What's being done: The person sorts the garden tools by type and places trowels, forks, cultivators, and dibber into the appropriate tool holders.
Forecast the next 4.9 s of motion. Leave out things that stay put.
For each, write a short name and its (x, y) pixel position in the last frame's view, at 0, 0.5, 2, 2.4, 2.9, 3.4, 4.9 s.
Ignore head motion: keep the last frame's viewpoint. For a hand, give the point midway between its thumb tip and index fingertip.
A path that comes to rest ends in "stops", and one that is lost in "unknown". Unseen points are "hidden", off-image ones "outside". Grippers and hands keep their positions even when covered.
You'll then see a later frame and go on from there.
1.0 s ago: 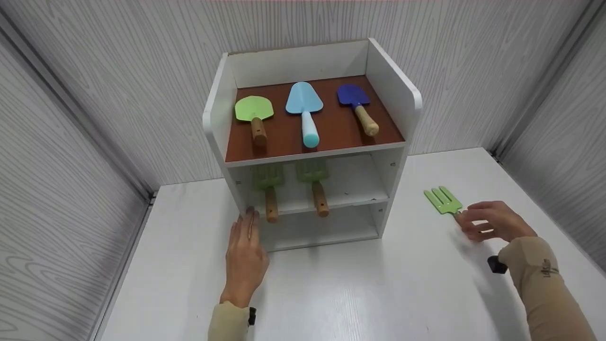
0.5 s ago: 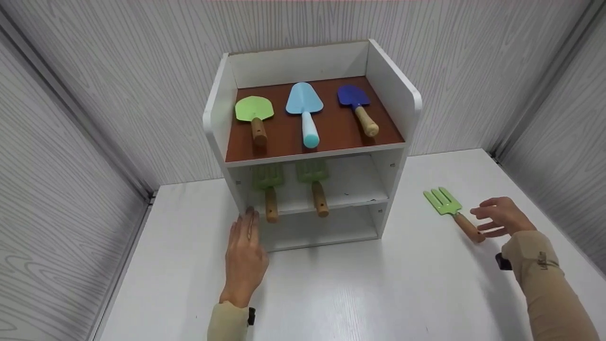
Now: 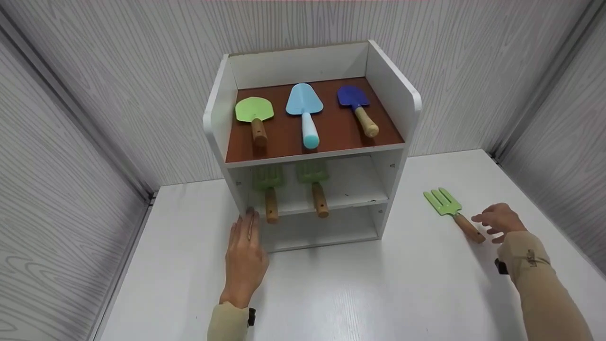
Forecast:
green garden fork with wooden handle: (454, 213) (454, 213) (442, 221) (443, 217) (438, 214) (434, 216) (422, 216)
right hand: (474, 212) (468, 218) (450, 226) (447, 226) (444, 224) (442, 225) (431, 232)

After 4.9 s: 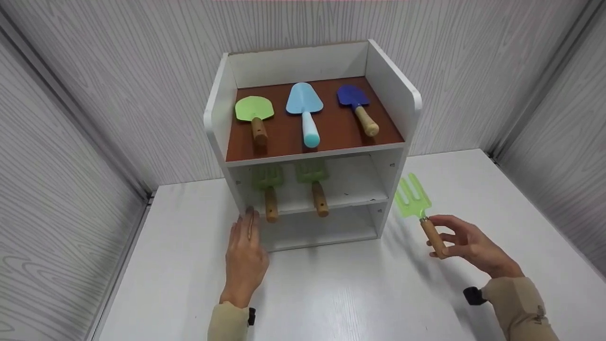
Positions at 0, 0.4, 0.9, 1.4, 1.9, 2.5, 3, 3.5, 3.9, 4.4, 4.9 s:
green garden fork with wooden handle: (421, 215) (424, 217) (426, 217) (421, 221) (415, 221) (403, 223) (390, 218) (381, 215) (372, 203) (364, 189) (360, 182)
right hand: (430, 231) (430, 235) (432, 234) (428, 237) (422, 237) (412, 238) (399, 233) (391, 230) (381, 221) (370, 203) (371, 199)

